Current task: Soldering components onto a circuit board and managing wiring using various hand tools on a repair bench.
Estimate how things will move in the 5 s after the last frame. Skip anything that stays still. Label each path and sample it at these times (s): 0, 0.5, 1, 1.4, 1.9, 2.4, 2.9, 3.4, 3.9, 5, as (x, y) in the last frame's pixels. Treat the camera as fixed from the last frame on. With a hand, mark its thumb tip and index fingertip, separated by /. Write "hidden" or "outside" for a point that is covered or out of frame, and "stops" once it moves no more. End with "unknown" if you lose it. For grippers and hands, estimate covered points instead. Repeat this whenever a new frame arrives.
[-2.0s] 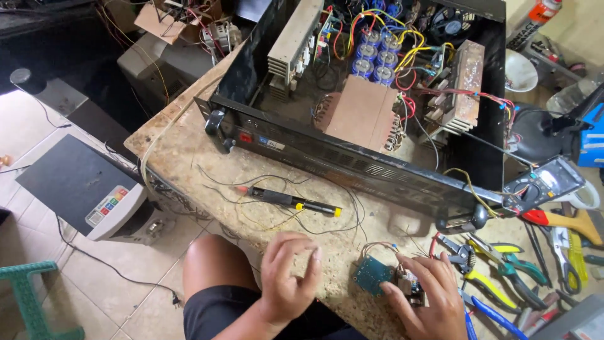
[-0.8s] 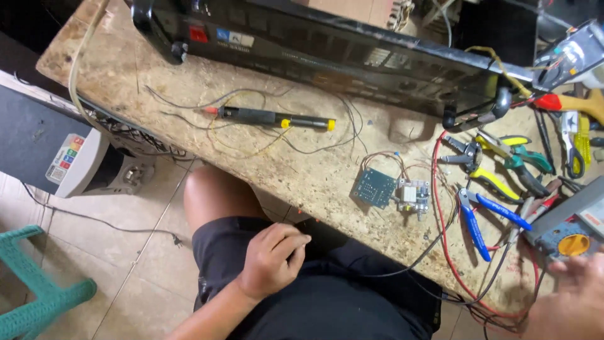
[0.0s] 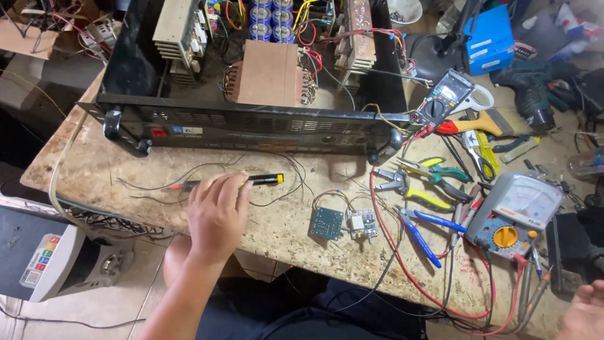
green circuit board with blue terminals: (327, 223) (327, 223) (327, 223) (327, 223) (327, 223) (343, 218) (356, 228) (322, 229) (324, 234) (345, 224)
grey-handled soldering iron: hidden hidden hidden (479, 204) (377, 235) (398, 220) (417, 211) (424, 215) (422, 213) (415, 215)
left hand: (247, 183)/(243, 180) (255, 177)/(245, 170) (254, 172)/(256, 163) (279, 191)/(294, 184) (311, 214)/(311, 210) (308, 210)/(310, 205) (310, 206)/(308, 204) (334, 249)/(323, 212) (335, 252)/(309, 229) (350, 245)/(342, 202)

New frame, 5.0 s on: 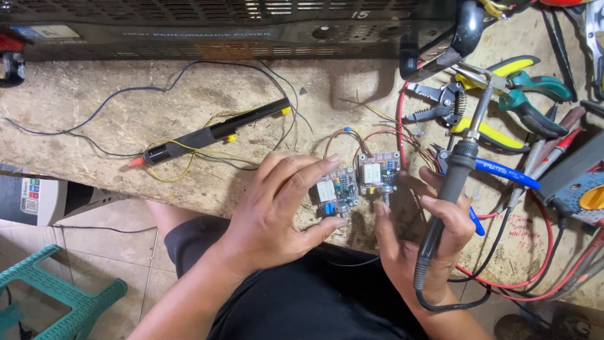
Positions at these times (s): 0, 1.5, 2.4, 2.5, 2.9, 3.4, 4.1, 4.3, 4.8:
green circuit board with blue terminals: (337, 193) (342, 196) (341, 197) (341, 197) (344, 204) (347, 211) (335, 203) (326, 201) (323, 198)
grey-handled soldering iron: (455, 179) (452, 178) (454, 178) (454, 178) (455, 181) (426, 200) (394, 211) (391, 214) (404, 212)
left hand: (345, 219)/(334, 160) (341, 221)/(326, 157) (341, 222)/(325, 156) (341, 222)/(325, 155) (342, 198)/(335, 151) (337, 192)/(332, 140) (308, 193)/(313, 164) (264, 214)/(270, 198) (272, 207)/(290, 196)
right hand: (380, 206)/(426, 206) (380, 205)/(423, 206) (381, 207)/(426, 206) (381, 207)/(425, 206) (380, 210)/(423, 210) (353, 232)/(394, 236) (346, 235)/(365, 255) (339, 238)/(366, 256) (345, 239)/(383, 256)

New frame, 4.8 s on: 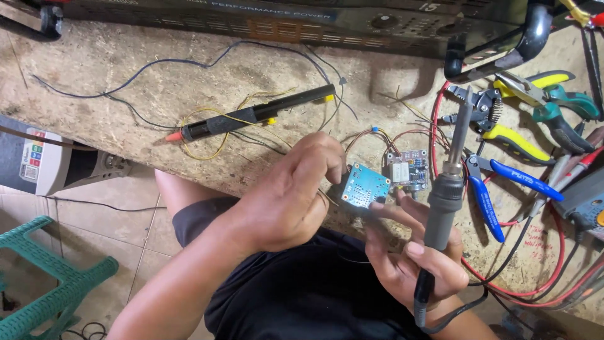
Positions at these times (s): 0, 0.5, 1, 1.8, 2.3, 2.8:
green circuit board with blue terminals: (365, 188) (369, 188) (362, 189) (363, 191) (376, 200) (379, 200)
grey-handled soldering iron: (442, 210) (424, 209) (457, 196) (454, 195) (472, 200) (578, 239)
left hand: (308, 193)/(331, 183) (337, 209)/(339, 202) (336, 175)/(334, 172) (338, 194)/(340, 192) (350, 197)/(348, 193) (350, 198)/(347, 194)
right hand: (374, 232)/(420, 250) (357, 223)/(403, 255) (371, 217)/(428, 231) (364, 225)/(429, 227) (383, 228)/(451, 230) (584, 288)/(582, 268)

